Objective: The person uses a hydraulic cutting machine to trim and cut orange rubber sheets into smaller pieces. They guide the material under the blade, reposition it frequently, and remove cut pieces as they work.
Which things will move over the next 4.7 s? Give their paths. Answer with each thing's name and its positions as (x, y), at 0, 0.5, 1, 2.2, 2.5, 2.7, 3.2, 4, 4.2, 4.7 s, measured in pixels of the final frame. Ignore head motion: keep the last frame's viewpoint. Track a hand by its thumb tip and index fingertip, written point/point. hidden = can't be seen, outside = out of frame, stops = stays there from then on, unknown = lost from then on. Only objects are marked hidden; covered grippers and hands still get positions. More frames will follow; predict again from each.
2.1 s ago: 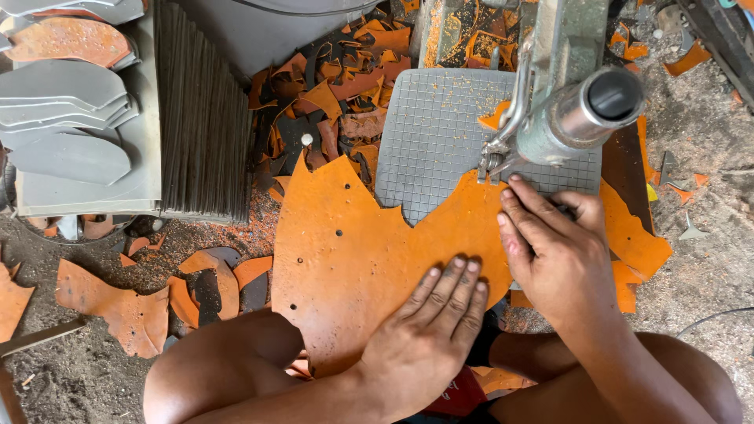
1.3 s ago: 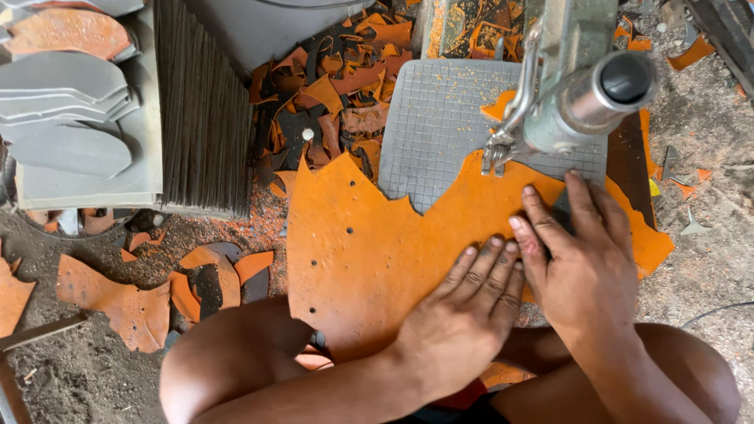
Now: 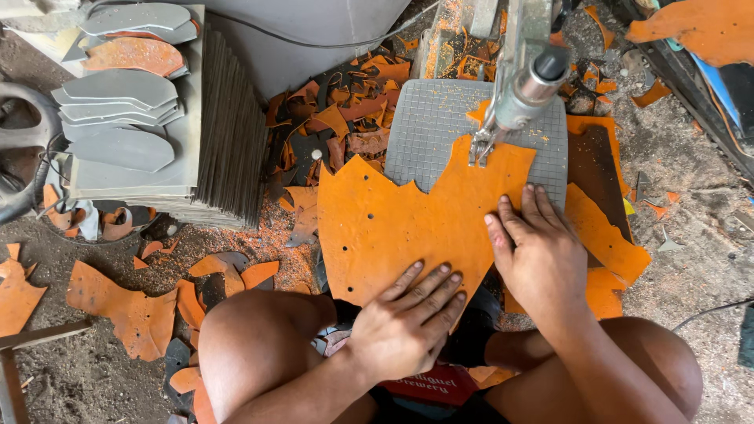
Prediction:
large orange rubber sheet: (418, 230) (421, 225) (426, 227) (472, 232) (465, 228) (478, 219) (495, 215) (519, 194) (521, 205) (547, 185)
left hand: (442, 325)/(460, 298) (448, 314)/(463, 290) (471, 318)/(486, 299) (600, 353)/(561, 350) (574, 401)/(568, 393) (462, 322)/(454, 285) (489, 295)/(479, 242) (504, 300)/(508, 278) (462, 250)/(470, 224) (471, 195)/(466, 133)
right hand: (490, 220)/(505, 202) (494, 222)/(507, 204) (499, 208)/(511, 190) (543, 204)/(547, 184) (571, 231)/(567, 202) (492, 283)/(508, 232) (523, 267)/(525, 226) (523, 241)/(523, 229) (538, 237)/(539, 224) (510, 246)/(544, 199)

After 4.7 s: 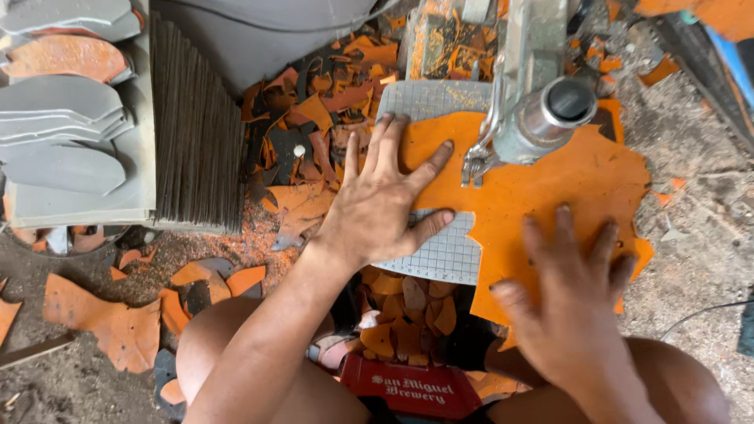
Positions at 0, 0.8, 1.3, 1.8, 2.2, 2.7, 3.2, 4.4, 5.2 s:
large orange rubber sheet: (542, 200) (533, 184) (531, 182) (536, 183) (554, 175) (539, 264) (434, 260) (388, 225) (382, 221)
left hand: (454, 218)/(447, 144) (452, 212)/(443, 137) (454, 198)/(444, 127) (455, 185)/(443, 113) (445, 176)/(452, 124) (434, 336)/(433, 312) (533, 377)/(498, 267) (483, 262)/(454, 207) (478, 262)/(457, 210)
right hand: (499, 278)/(537, 219) (492, 243)/(518, 186) (496, 225)/(524, 177) (501, 213)/(524, 164) (494, 214)/(527, 165) (548, 218)/(612, 157) (538, 310)/(574, 309) (537, 230)/(527, 195) (529, 226)/(531, 186)

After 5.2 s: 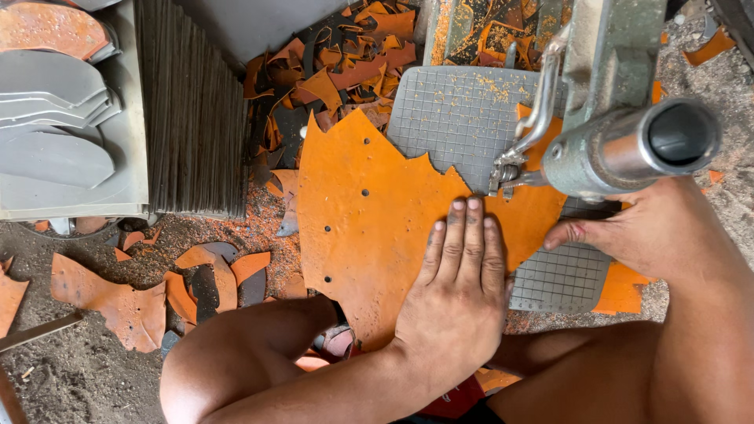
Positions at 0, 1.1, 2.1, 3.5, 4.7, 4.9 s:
large orange rubber sheet: (395, 224) (412, 128) (502, 101) (546, 89) (552, 69) (553, 69)
left hand: (505, 280)/(482, 221) (478, 255)/(472, 161) (450, 217)/(446, 152) (531, 293)/(468, 206) (525, 261)/(476, 173) (523, 256)/(474, 164)
right hand: (561, 235)/(566, 189) (507, 250)/(568, 194) (525, 291)/(545, 257) (562, 273)/(559, 249) (557, 244)/(557, 224) (550, 239)/(556, 220)

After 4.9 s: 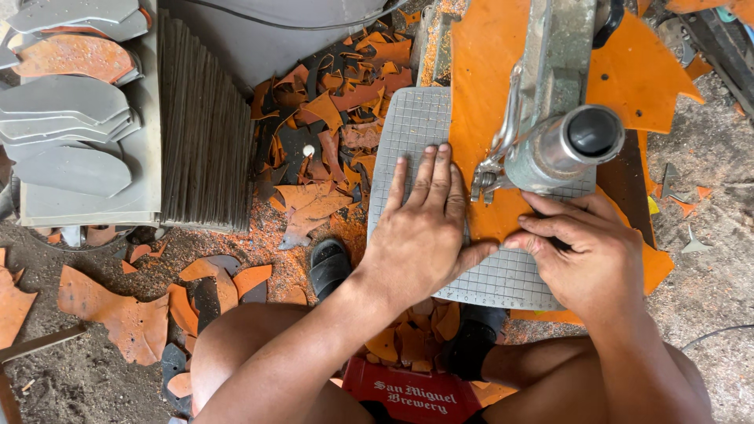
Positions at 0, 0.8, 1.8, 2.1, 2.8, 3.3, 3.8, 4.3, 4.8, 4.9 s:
large orange rubber sheet: (512, 88) (603, 85) (641, 112) (641, 123) (651, 126) (668, 177) (659, 238) (612, 299) (570, 347) (563, 347)
left hand: (493, 252)/(449, 171) (480, 233)/(460, 145) (468, 208)/(478, 140) (462, 206)/(465, 157) (443, 189)/(450, 174) (460, 183)/(446, 156) (453, 184)/(447, 161) (464, 246)/(447, 219) (465, 248)/(467, 235) (464, 245)/(466, 234)
right hand: (519, 238)/(522, 221) (499, 226)/(514, 215) (487, 208)/(508, 216) (511, 206)/(526, 195) (521, 210)/(526, 167) (499, 229)/(531, 174) (499, 234)/(518, 182) (494, 240)/(530, 200) (507, 248)/(519, 217) (506, 247)/(516, 215)

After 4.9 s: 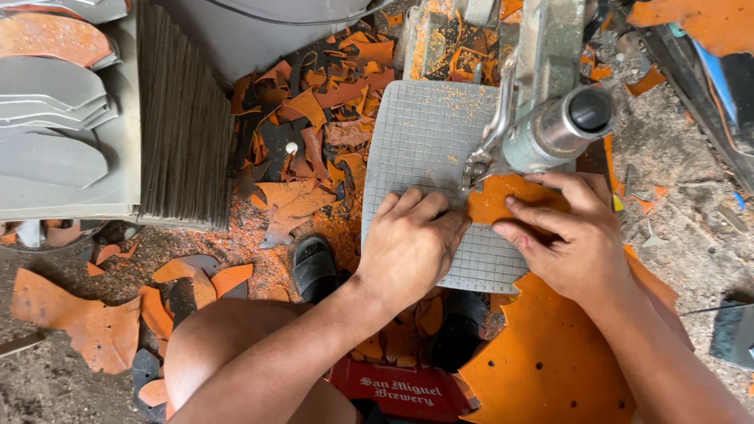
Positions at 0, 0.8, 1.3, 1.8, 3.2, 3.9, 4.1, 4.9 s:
large orange rubber sheet: (556, 324) (541, 322) (530, 314) (528, 313) (542, 277) (526, 259) (524, 246) (564, 283)
small orange rubber cutout: hidden hidden hidden hidden (484, 94) (398, 170) (420, 314) hidden
left hand: (461, 229)/(462, 218) (458, 217)/(452, 208) (456, 206)/(452, 196) (457, 193)/(453, 183) (431, 129)/(484, 105) (372, 180)/(384, 151) (401, 313)/(400, 293) (442, 264)/(452, 241)
right hand: (499, 232)/(509, 200) (486, 221)/(508, 195) (487, 207)/(511, 188) (487, 200)/(511, 186) (505, 113)/(528, 79) (510, 85)/(521, 68) (512, 76)/(520, 64) (535, 269)/(569, 197)

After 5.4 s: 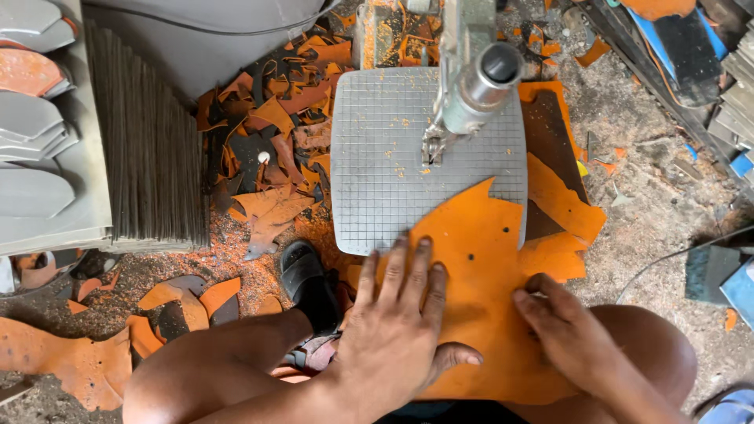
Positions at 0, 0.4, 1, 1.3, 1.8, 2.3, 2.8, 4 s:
large orange rubber sheet: (477, 289) (379, 241) (348, 195) (350, 182) (343, 162) (341, 161) (333, 150) (330, 133)
left hand: (477, 362)/(435, 266) (412, 349)/(432, 241) (392, 284)/(408, 201) (414, 266)/(409, 185) (397, 228)/(392, 162) (398, 223)/(389, 156) (398, 214)/(391, 148) (395, 197)/(386, 135)
right hand: (520, 291)/(516, 295) (437, 313)/(419, 303) (472, 226)/(473, 211) (467, 220)/(471, 204) (459, 218)/(460, 201) (458, 205)/(462, 189) (454, 194)/(459, 180) (453, 173)/(456, 160)

